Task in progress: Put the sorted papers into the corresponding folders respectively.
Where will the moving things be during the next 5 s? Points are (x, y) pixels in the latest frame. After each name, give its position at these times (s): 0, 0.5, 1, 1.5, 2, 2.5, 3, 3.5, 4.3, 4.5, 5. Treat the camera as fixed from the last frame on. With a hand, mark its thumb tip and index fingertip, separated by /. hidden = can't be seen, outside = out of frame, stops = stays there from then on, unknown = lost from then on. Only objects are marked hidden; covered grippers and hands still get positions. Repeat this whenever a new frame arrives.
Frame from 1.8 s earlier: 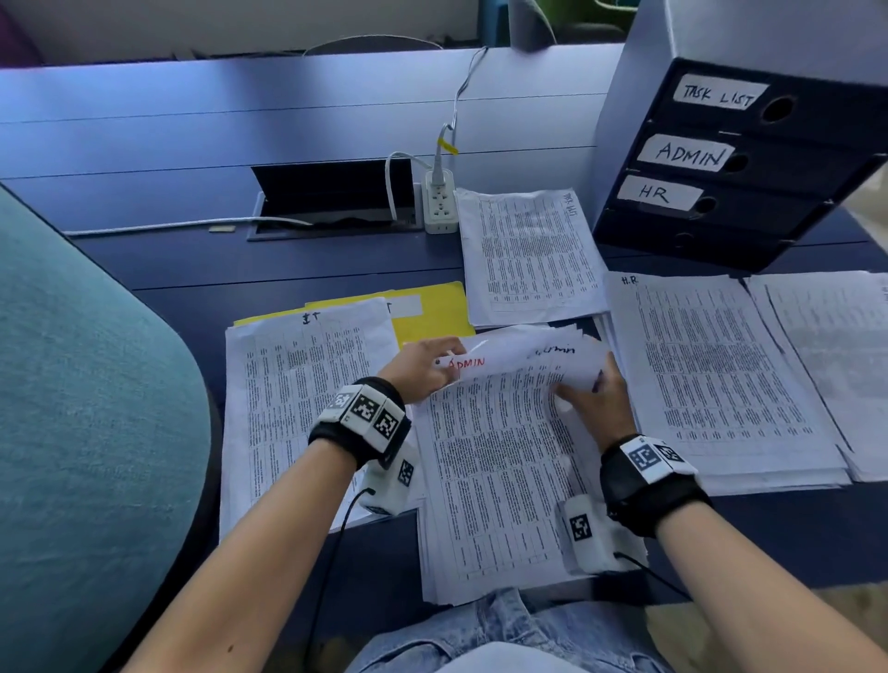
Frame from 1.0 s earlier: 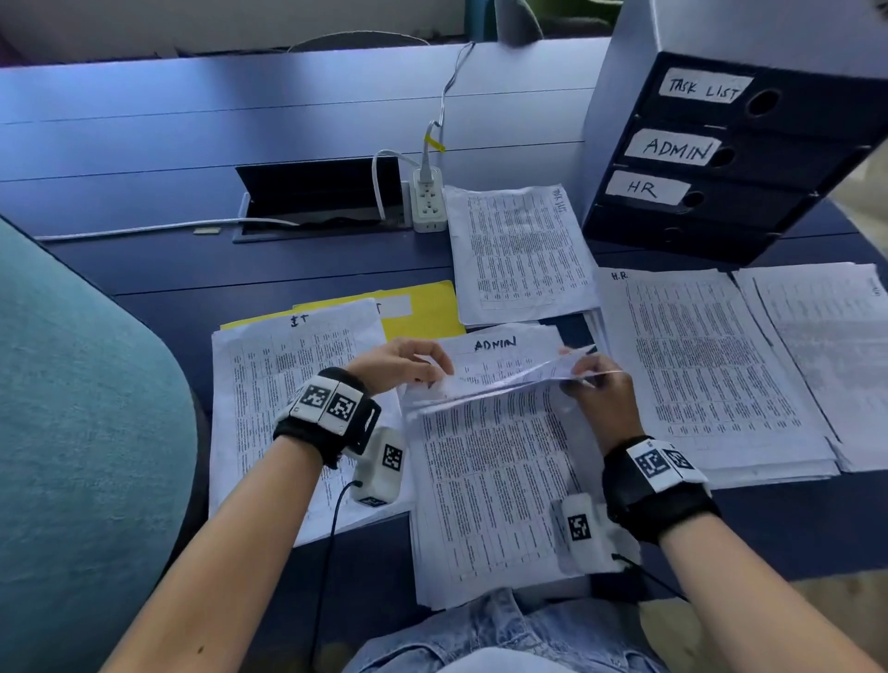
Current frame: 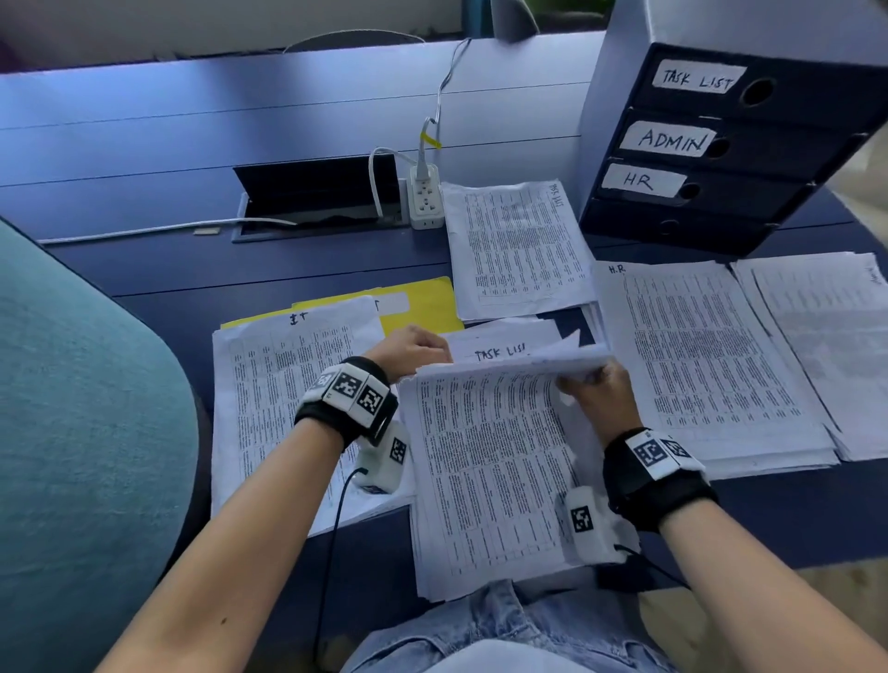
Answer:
sheaf of printed papers marked Admin: (497, 458) (503, 465) (518, 341) (534, 280) (599, 215) (753, 336) (806, 352) (832, 344) stops
thin sheaf of papers marked Task List: (502, 344) (502, 344) (502, 344) (502, 344) (502, 344) (502, 344) (502, 344) (502, 344) (502, 344) (502, 344) (504, 453)
left hand: (444, 358)/(444, 370) (452, 344)/(445, 349) (439, 260)/(457, 265) (469, 273)/(451, 250) (559, 222)/(546, 196) (731, 302)/(734, 278) (787, 322)/(777, 292) (727, 295)/(728, 281) (466, 386)/(432, 337) (468, 395)/(437, 340) (470, 393)/(433, 346)
right hand: (557, 380)/(562, 359) (556, 394)/(546, 392) (607, 307)/(607, 291) (613, 279)/(650, 240) (677, 277)/(696, 249) outside outside (789, 323)/(790, 297) (509, 401)/(503, 370) (506, 398)/(502, 371) (503, 394)/(503, 370)

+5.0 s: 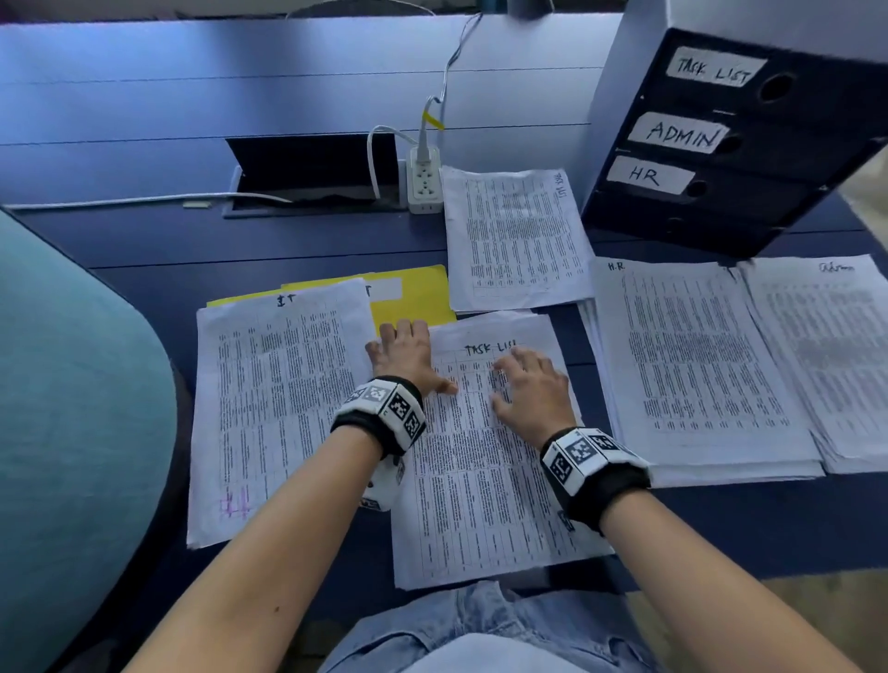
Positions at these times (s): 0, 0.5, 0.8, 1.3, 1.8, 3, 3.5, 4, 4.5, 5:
thin sheaf of papers marked Task List: (486, 451) (483, 460) (485, 465) (487, 459) (488, 469) (502, 211) (512, 232) stops
sheaf of printed papers marked HR: hidden hidden hidden hidden (496, 362) (496, 362) (496, 362) (496, 362) (496, 362) (495, 455)
left hand: (459, 386)/(424, 335) (451, 329)/(444, 380) (438, 331)/(427, 330) (447, 353)/(439, 356) (437, 342)/(433, 336) (465, 209)/(441, 209) (469, 251)/(455, 241) (455, 274)/(460, 268) (433, 348)/(432, 327) (443, 355)/(430, 332)
right hand: (491, 389)/(493, 364) (511, 421)/(496, 395) (482, 397)/(469, 383) (476, 385)/(472, 321) (495, 408)/(480, 394) (596, 269)/(588, 266) (587, 265)/(598, 253) (510, 296)/(508, 272) (476, 409)/(476, 372) (477, 411)/(475, 372)

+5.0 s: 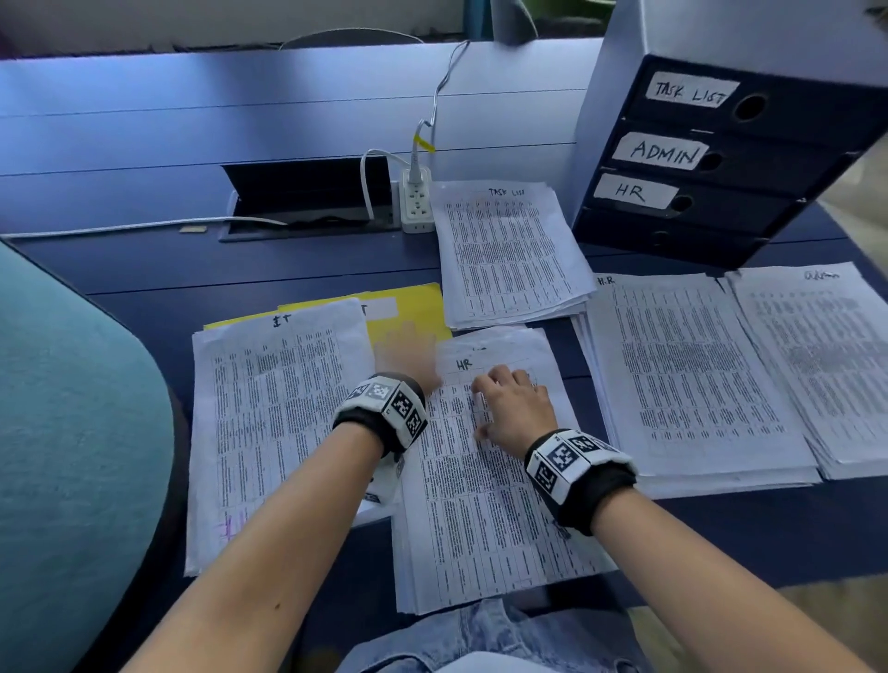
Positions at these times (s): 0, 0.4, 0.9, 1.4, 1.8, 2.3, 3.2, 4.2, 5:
sheaf of printed papers marked HR: (493, 472) (493, 479) (496, 492) (498, 494) (494, 497) (485, 500) (487, 499) (502, 506) (498, 497)
left hand: (440, 372)/(426, 349) (435, 362)/(428, 353) (451, 371)/(439, 386) (426, 374)/(436, 371) (426, 355)/(419, 348) (417, 372)/(418, 350) (420, 372)/(418, 337) (449, 326)/(436, 363) (445, 348)/(425, 377)
right hand: (475, 427)/(472, 388) (474, 429)/(474, 383) (474, 430)/(468, 362) (498, 438)/(482, 421) (485, 435)/(461, 412) (478, 429)/(452, 399) (471, 432)/(453, 400) (483, 413)/(473, 394) (484, 401)/(468, 368)

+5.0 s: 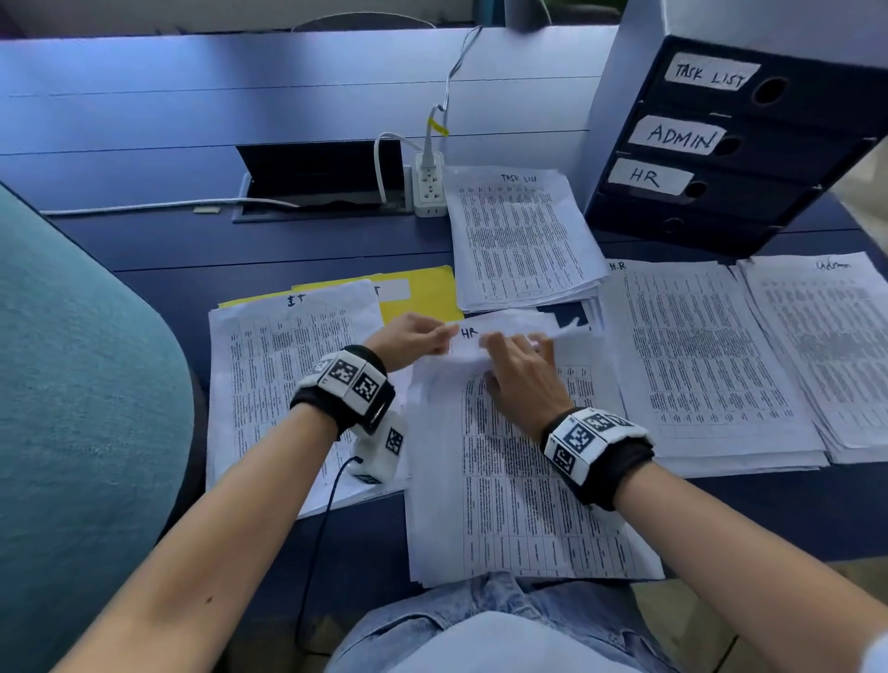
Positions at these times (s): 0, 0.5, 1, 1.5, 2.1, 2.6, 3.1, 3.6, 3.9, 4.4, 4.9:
sheaf of printed papers marked HR: (520, 458) (519, 470) (520, 470) (525, 435) (542, 289) (550, 301) (662, 262) (699, 361) (683, 362) (694, 362) (694, 362)
left hand: (458, 327)/(439, 355) (437, 341)/(438, 322) (442, 320)/(442, 341) (455, 280)/(459, 318) (472, 260)/(459, 245) (478, 271)/(478, 251) (582, 247)/(576, 240) (650, 335)/(619, 300) (634, 352)/(603, 333) (549, 295)/(542, 284) (432, 356)/(427, 335)
right hand: (496, 381)/(482, 348) (498, 404)/(467, 378) (504, 412)/(485, 386) (508, 319)/(511, 321) (637, 253)/(641, 240) (645, 238)/(678, 216) (740, 283)/(752, 265) (792, 342)/(790, 307) (728, 362)/(740, 330) (623, 324)/(619, 301) (496, 389)/(494, 379)

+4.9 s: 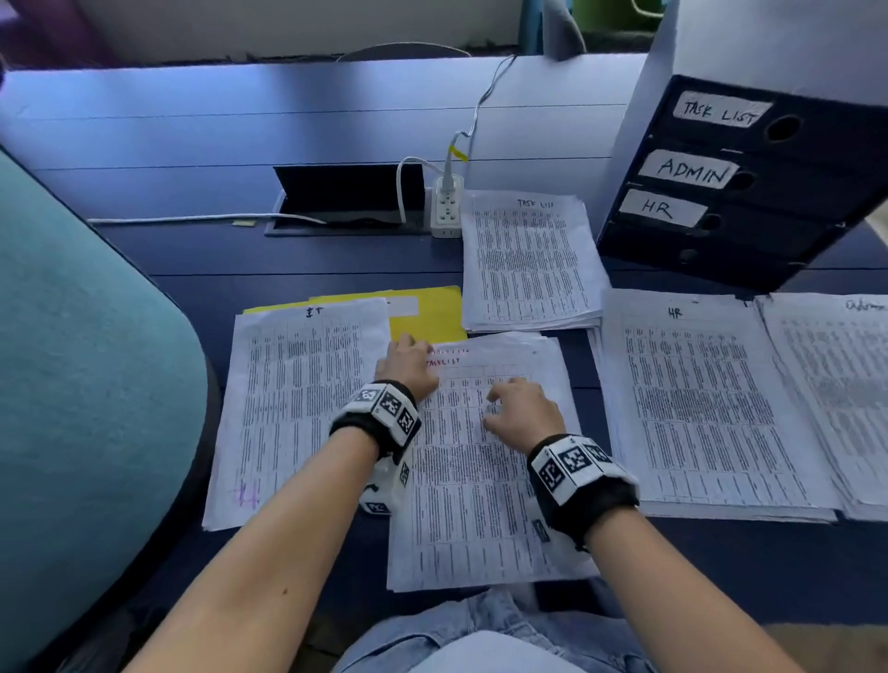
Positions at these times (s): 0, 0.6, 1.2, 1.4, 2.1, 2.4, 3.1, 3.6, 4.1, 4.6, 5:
left hand: (431, 372)/(429, 351) (444, 363)/(455, 371) (426, 348)/(439, 340) (425, 343)/(431, 344) (441, 338)/(432, 361) (448, 353)/(448, 372) (436, 333)/(436, 343) (444, 357)/(443, 365) (443, 353)/(436, 333) (455, 357)/(427, 373) (445, 336)/(435, 359)
right hand: (488, 409)/(489, 399) (496, 442)/(482, 375) (480, 410)/(474, 383) (477, 407)/(472, 378) (494, 394)/(476, 373) (490, 418)/(458, 359) (493, 418)/(480, 383) (494, 423)/(474, 355) (490, 421)/(465, 396) (504, 428)/(479, 359) (492, 445)/(470, 415)

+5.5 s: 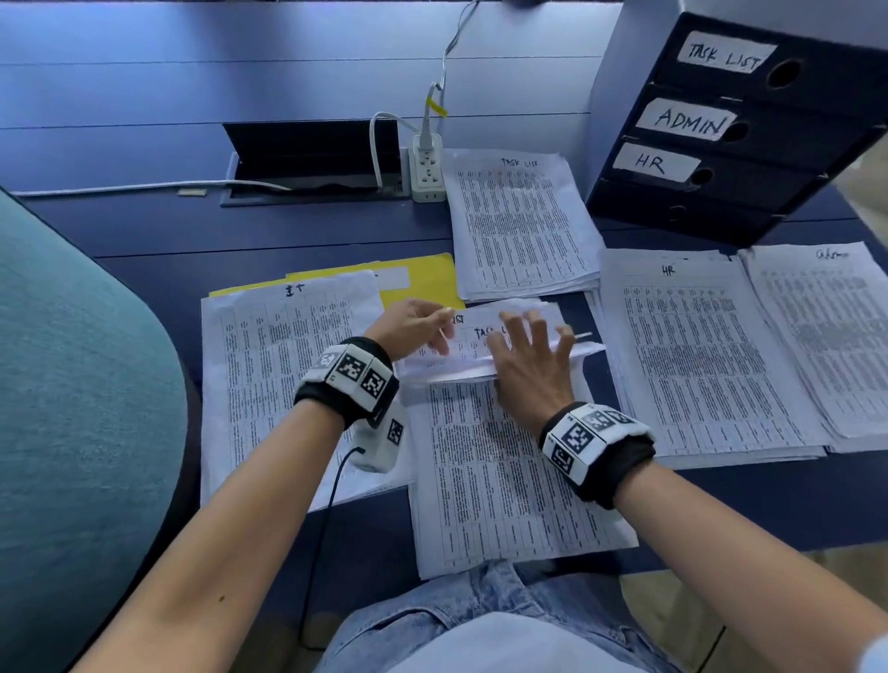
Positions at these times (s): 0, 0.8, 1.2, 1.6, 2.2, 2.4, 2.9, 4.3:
left hand: (450, 310)/(450, 338) (449, 307)/(441, 319) (448, 335)/(444, 336) (440, 297)/(434, 310) (432, 315)/(437, 315) (442, 319)/(446, 326) (420, 313)/(421, 330) (408, 316)/(419, 315)
right hand: (519, 397)/(496, 346) (522, 413)/(497, 353) (522, 388)/(487, 330) (513, 414)/(489, 387) (500, 367)/(480, 302) (503, 351)/(481, 285) (506, 354)/(483, 317) (508, 386)/(479, 346)

